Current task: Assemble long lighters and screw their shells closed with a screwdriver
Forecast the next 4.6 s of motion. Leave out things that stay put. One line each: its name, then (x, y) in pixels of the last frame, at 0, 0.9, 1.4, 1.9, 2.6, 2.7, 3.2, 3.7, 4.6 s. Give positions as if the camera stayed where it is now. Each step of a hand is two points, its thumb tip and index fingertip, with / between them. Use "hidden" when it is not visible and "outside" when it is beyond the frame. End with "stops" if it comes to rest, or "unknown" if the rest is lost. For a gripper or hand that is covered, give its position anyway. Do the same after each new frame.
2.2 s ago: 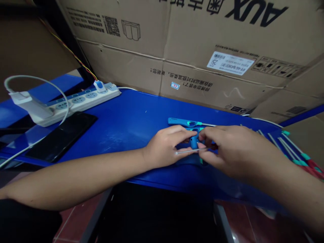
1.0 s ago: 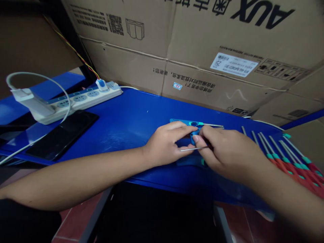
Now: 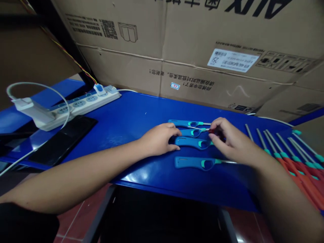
small screwdriver with dark red handle: (209, 130) (195, 133) (196, 138) (199, 139) (197, 141) (197, 140) (195, 141) (195, 142) (199, 139)
blue long lighter: (195, 133) (195, 133) (195, 133) (195, 133) (195, 133) (195, 133) (187, 133) (187, 133) (194, 131)
left hand: (179, 150)/(181, 138) (176, 145)/(177, 144) (180, 145)/(180, 146) (182, 146)/(184, 145) (182, 146)/(185, 144) (182, 146)/(185, 144) (189, 148)/(184, 146) (190, 148)/(182, 147) (189, 148)/(185, 146)
right hand: (209, 136)/(207, 131) (188, 127)/(196, 135) (195, 128)/(203, 138) (200, 130)/(208, 139) (197, 132)/(205, 140) (196, 130)/(205, 139) (192, 132)/(189, 130) (195, 135)/(186, 129) (203, 132)/(192, 129)

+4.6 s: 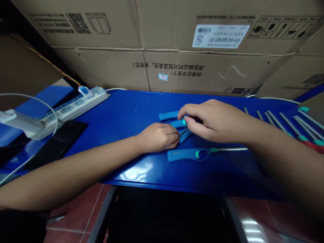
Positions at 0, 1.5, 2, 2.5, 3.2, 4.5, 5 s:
small screwdriver with dark red handle: (186, 130) (187, 127) (191, 125) (189, 127) (189, 126) (191, 119) (203, 117)
blue long lighter: (187, 134) (190, 130) (192, 130) (193, 130) (193, 129) (198, 121) (204, 119)
right hand: (189, 121)/(179, 120) (183, 118)/(187, 123) (188, 123)/(177, 114) (189, 122)/(181, 113) (190, 122)/(181, 111) (197, 122)/(185, 114) (211, 118)/(199, 112)

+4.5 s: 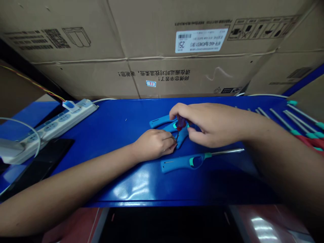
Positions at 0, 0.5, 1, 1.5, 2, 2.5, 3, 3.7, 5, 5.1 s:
small screwdriver with dark red handle: (180, 127) (191, 124) (184, 121) (179, 126) (178, 125) (188, 115) (183, 129) (201, 110) hidden hidden
blue long lighter: (184, 132) (189, 129) (189, 133) (177, 146) stops
blue long lighter: (175, 126) (175, 126) (175, 126) (175, 126) (175, 126) (175, 126) (175, 126) (176, 126) (161, 136) (162, 137)
left hand: (177, 144)/(173, 143) (177, 144)/(174, 143) (176, 146)/(179, 142) (171, 142)/(169, 141) (123, 119)/(125, 121) (125, 121)/(127, 120) (126, 118)/(128, 119) (169, 165)/(178, 150) (162, 144)/(161, 138) (162, 144)/(161, 138)
right hand: (185, 130)/(173, 123) (200, 124)/(187, 119) (182, 122)/(179, 120) (179, 129)/(175, 128) (179, 126)/(176, 121) (189, 117)/(185, 112) (187, 125)/(182, 124) (201, 106)/(202, 106) (153, 129)/(148, 124) (149, 125)/(150, 122)

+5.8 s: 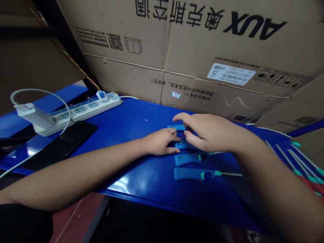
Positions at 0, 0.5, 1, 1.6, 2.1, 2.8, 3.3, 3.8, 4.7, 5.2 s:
small screwdriver with dark red handle: (185, 134) (186, 132) (187, 130) (189, 131) (189, 133) (188, 134) (195, 133) (192, 130) (194, 135) (194, 135)
blue long lighter: (189, 145) (197, 145) (195, 145) (197, 145) (198, 144) (198, 145) (201, 145) (198, 144) stops
left hand: (180, 153)/(182, 145) (180, 153)/(184, 143) (180, 153)/(183, 143) (181, 153)/(184, 143) (180, 152)/(185, 141) (179, 146)/(183, 144) (178, 146)/(176, 145) (177, 144)/(177, 143) (178, 144)/(182, 144) (180, 151)/(184, 146)
right hand: (182, 130)/(176, 124) (182, 128)/(181, 125) (184, 132)/(177, 126) (186, 134)/(179, 126) (186, 131)/(184, 129) (191, 133)/(183, 127) (196, 129)/(189, 122) (191, 132)/(183, 126) (195, 133)/(186, 127) (194, 135)/(186, 129)

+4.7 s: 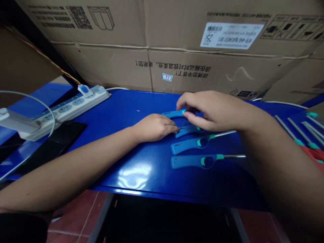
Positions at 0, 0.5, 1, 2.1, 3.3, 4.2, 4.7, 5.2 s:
small screwdriver with dark red handle: (187, 119) (186, 119) (182, 122) (177, 123) (190, 127) (192, 123) (187, 122) (199, 109)
blue long lighter: (196, 129) (195, 129) (184, 130) (190, 132) (186, 130) (194, 129) (192, 128) (199, 128)
left hand: (173, 132)/(178, 132) (176, 139)/(179, 133) (177, 137)/(176, 130) (175, 136)/(175, 130) (175, 135)/(175, 129) (175, 135)/(175, 129) (175, 135)/(176, 128) (178, 129)/(178, 130)
right hand: (187, 116)/(178, 111) (186, 119)/(177, 114) (180, 123)/(170, 111) (176, 120)/(175, 115) (190, 132)/(186, 125) (193, 123)/(185, 112) (192, 126)/(186, 122) (203, 103)/(203, 105)

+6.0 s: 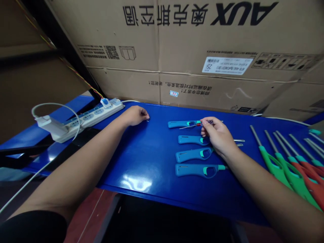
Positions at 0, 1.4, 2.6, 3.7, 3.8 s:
small screwdriver with dark red handle: (199, 124) (189, 118) (183, 114) stops
blue long lighter: (191, 124) (185, 126) (197, 128) (199, 131) (199, 131)
left hand: (149, 118)/(148, 120) (176, 133)/(177, 126) (180, 136)/(179, 128) stops
right hand: (201, 120)/(201, 121) (185, 121)/(184, 121) (176, 115)/(175, 113) (180, 117)/(175, 110) (180, 119)/(172, 112)

